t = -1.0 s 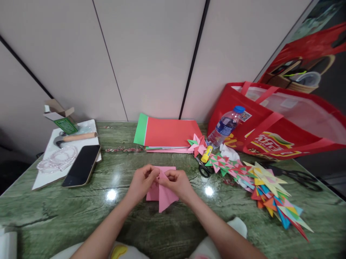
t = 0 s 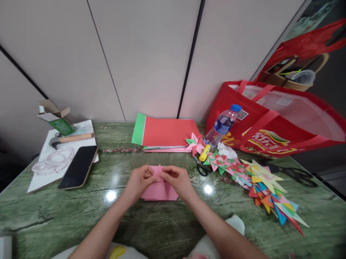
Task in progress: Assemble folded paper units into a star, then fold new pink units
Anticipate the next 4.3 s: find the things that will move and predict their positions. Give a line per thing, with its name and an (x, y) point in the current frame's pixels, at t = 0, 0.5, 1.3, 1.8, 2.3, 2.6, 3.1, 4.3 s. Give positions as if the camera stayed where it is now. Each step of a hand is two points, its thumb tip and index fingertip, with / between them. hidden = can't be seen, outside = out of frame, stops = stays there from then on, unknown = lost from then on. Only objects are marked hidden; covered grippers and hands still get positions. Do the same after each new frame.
folded pink paper unit: (159, 185) (157, 186) (153, 187) (153, 188) (152, 191) (157, 191) (157, 189) (154, 198)
left hand: (161, 179)/(153, 177) (160, 173)/(154, 180) (161, 172)/(154, 179) (158, 170)/(155, 175) (161, 172)/(157, 176) (161, 172)/(156, 176) (161, 175)/(156, 179) (161, 181)/(154, 188)
right hand: (161, 173)/(161, 172) (158, 181)/(160, 172) (159, 177)/(161, 172) stops

